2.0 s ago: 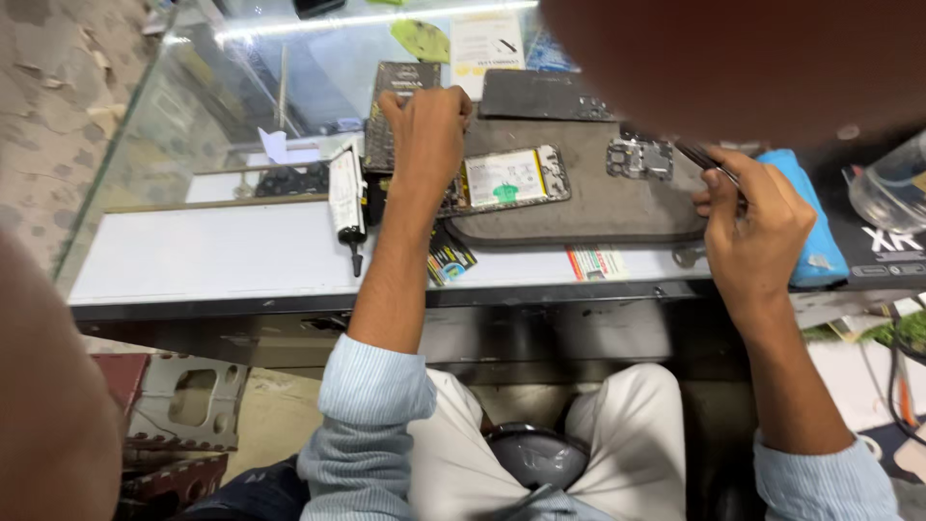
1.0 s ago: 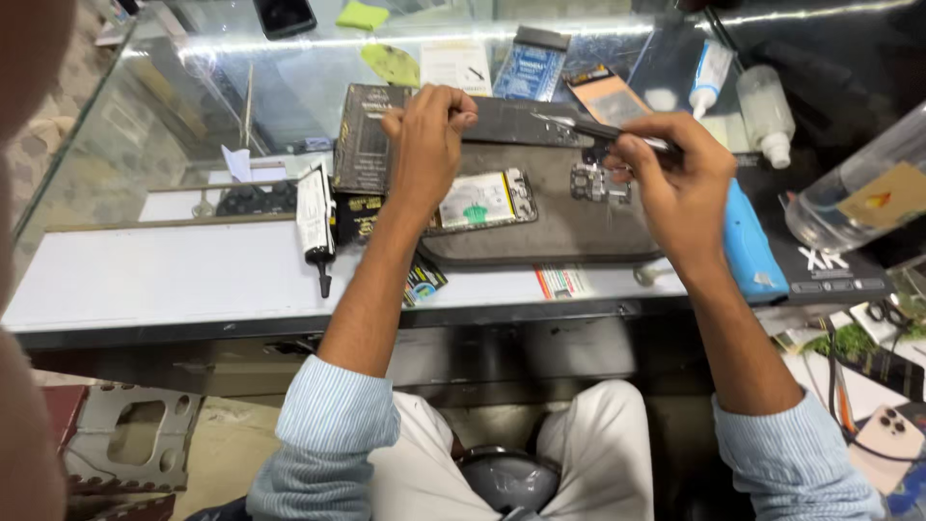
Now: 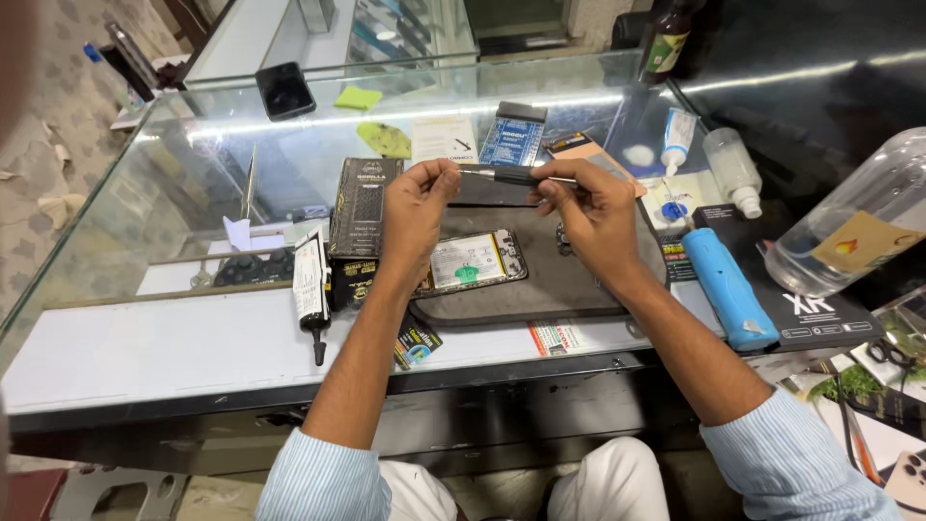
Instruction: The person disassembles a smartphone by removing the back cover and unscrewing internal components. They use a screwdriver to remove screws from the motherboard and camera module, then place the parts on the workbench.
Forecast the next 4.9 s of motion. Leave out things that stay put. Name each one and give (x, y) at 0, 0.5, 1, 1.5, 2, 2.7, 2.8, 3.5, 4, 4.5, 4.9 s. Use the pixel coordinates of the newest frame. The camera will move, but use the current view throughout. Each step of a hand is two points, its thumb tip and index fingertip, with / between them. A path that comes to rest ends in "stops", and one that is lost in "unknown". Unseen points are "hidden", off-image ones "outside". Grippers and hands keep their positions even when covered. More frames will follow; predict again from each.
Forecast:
black and silver precision screwdriver: (521, 175) (520, 179) (520, 181) (523, 180) (524, 186) (522, 196) (522, 196) (507, 175) (500, 182) (495, 189) (492, 191)
left hand: (456, 172)/(459, 171) (459, 176)/(464, 174) (459, 177)/(464, 177) (463, 180)/(466, 178) (466, 186)/(465, 184) (469, 192)/(467, 192) (468, 194)/(466, 194) (475, 225)/(489, 223) (478, 235)/(489, 234) (467, 236)/(487, 223) (469, 233)/(488, 225)
right hand: (544, 185)/(536, 174) (541, 188)/(534, 176) (541, 192)/(534, 179) (550, 187)/(541, 181) (547, 190)/(538, 184) (544, 193)/(538, 185) (544, 196)/(538, 185) (514, 175)/(495, 127) (505, 188)/(483, 140) (509, 189)/(475, 148) (504, 191)/(470, 151)

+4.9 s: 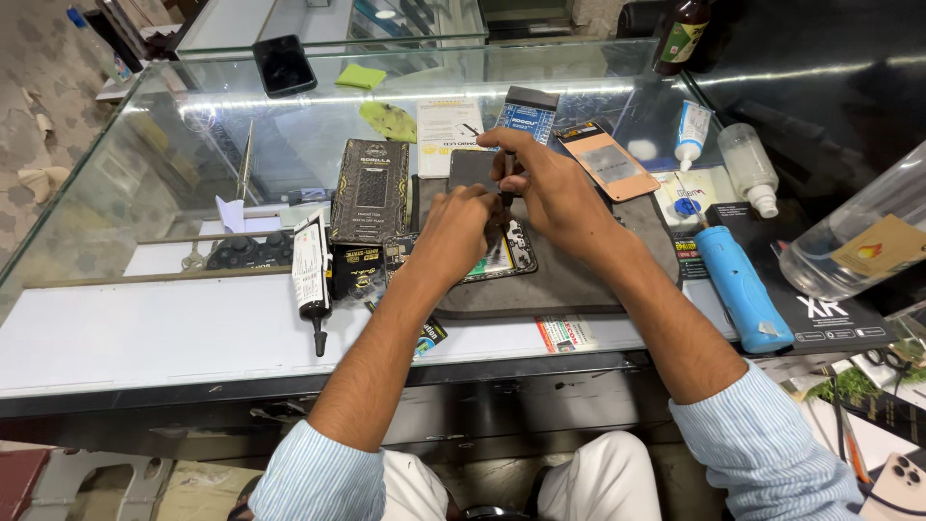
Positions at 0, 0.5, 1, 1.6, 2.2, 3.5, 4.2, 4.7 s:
black and silver precision screwdriver: (508, 177) (529, 177) (536, 162) (520, 167) (515, 184) (537, 165) (583, 136) (597, 131)
left hand: (477, 220)/(497, 212) (482, 209)/(487, 197) (514, 291)/(493, 219) (513, 289)/(489, 224) (510, 293)/(497, 224) (512, 291)/(490, 222) (513, 226)/(502, 223) (507, 224)/(497, 229)
right hand: (519, 177)/(487, 133) (513, 175)/(528, 136) (509, 178)/(533, 133) (501, 179)/(513, 130) (499, 199)/(507, 135) (511, 173)/(539, 114) (557, 134)/(600, 79) (571, 130)/(610, 76)

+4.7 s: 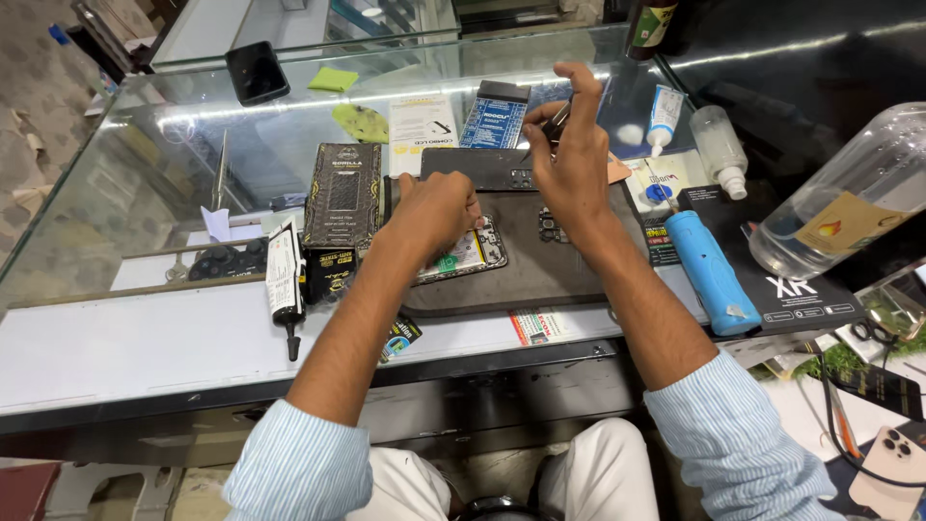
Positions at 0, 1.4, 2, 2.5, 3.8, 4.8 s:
black and silver precision screwdriver: (554, 123) (557, 126) (554, 130) (553, 124) (556, 128) (711, 169)
left hand: (478, 219)/(469, 224) (482, 222)/(464, 220) (478, 224)/(467, 218) (475, 196)/(465, 203) (439, 197)/(440, 192) (542, 248)/(539, 205)
right hand: (531, 123)/(560, 68) (536, 120)/(566, 64) (534, 122)/(565, 69) (531, 121)/(562, 65) (534, 123)/(566, 71) (667, 163)/(789, 132)

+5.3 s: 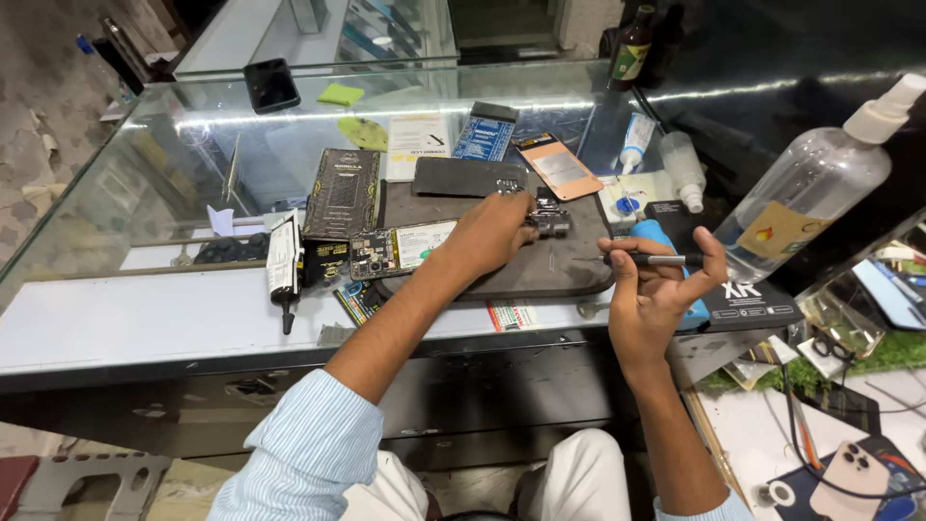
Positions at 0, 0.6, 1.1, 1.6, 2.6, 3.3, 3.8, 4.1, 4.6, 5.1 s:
black and silver precision screwdriver: (654, 259) (650, 261) (656, 264) (648, 265) (648, 264) (646, 265) (644, 268) (658, 272) (584, 397) (577, 436)
opened smartphone with exposed battery: (415, 246) (415, 246) (415, 246) (424, 249) (436, 259) stops
black and silver motherboard cover plate: (547, 220) (552, 202) (584, 236) (571, 239) stops
left hand: (537, 234)/(527, 211) (532, 196)/(526, 191) (582, 261)/(573, 242) (433, 291)/(419, 227) (482, 264)/(484, 257) (485, 263)/(478, 263) (479, 258)/(472, 253) (471, 229)/(470, 230) (474, 373)/(483, 369) (482, 396)/(486, 390)
right hand: (619, 251)/(688, 228) (618, 254)/(679, 227) (619, 253)/(680, 231) (615, 256)/(673, 235) (616, 256)/(674, 234) (616, 255)/(672, 238) (616, 257)/(675, 237) (633, 258)/(702, 251) (572, 395)/(644, 390) (565, 417)/(633, 449)

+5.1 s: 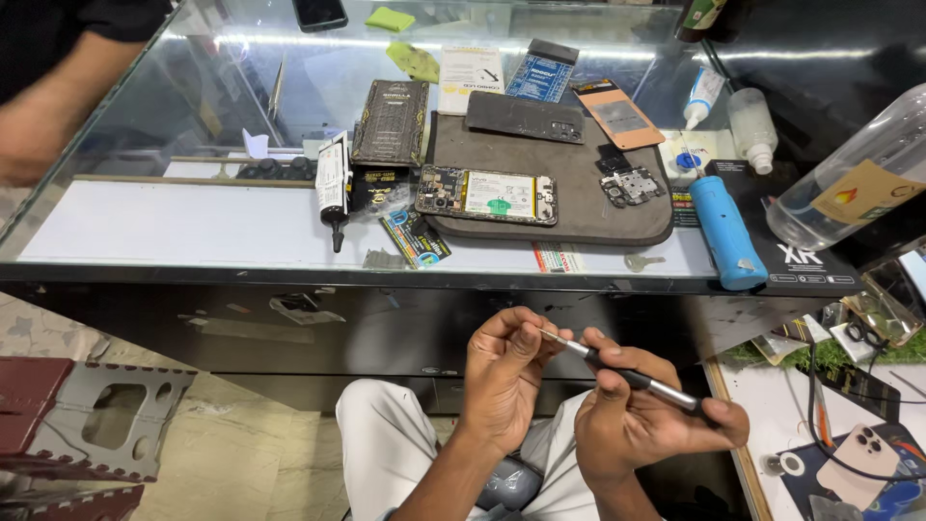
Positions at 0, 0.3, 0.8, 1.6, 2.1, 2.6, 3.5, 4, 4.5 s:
black and silver precision screwdriver: (625, 373) (629, 367) (651, 350) (582, 161) (578, 160) (576, 162) (562, 163) (578, 166) (582, 156)
left hand: (531, 328)/(535, 323) (533, 328)/(540, 322) (553, 337)/(560, 335) (551, 248)/(544, 206) (551, 248)/(547, 201) (550, 248)/(546, 201) (514, 237)/(494, 184) (513, 239)/(493, 196) (515, 237)/(494, 197)
right hand: (613, 355)/(684, 388) (609, 351)/(688, 374) (629, 341)/(717, 341) (569, 173)/(583, 108) (573, 173)/(579, 107) (564, 177)/(575, 119) (542, 179)/(538, 123) (562, 175)/(580, 130) (559, 170)/(582, 126)

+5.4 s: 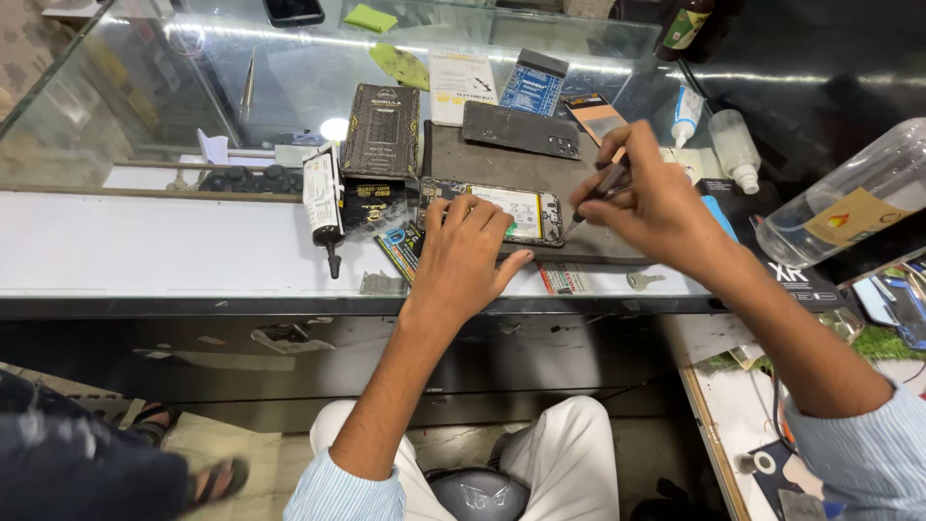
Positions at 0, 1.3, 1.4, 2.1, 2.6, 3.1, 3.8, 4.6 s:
black and silver precision screwdriver: (599, 191) (605, 221) (606, 224) (588, 228) (588, 228) hidden hidden hidden
black and silver motherboard cover plate: hidden (643, 194) (643, 194) (626, 199) (680, 172) (470, 164) (444, 198) (432, 208)
left hand: (527, 259)/(505, 223) (534, 258)/(514, 220) (539, 256)/(522, 212) (549, 226)/(540, 189) (392, 165)/(395, 151) (440, 200)/(442, 179) (426, 150)/(414, 125) (395, 206)/(391, 189)
right hand: (580, 206)/(605, 161) (595, 223)/(607, 219) (596, 235)/(603, 222) (612, 224)/(651, 188) (701, 171)/(699, 158) (513, 176)/(503, 154) (466, 187)/(464, 167) (449, 188)/(451, 176)

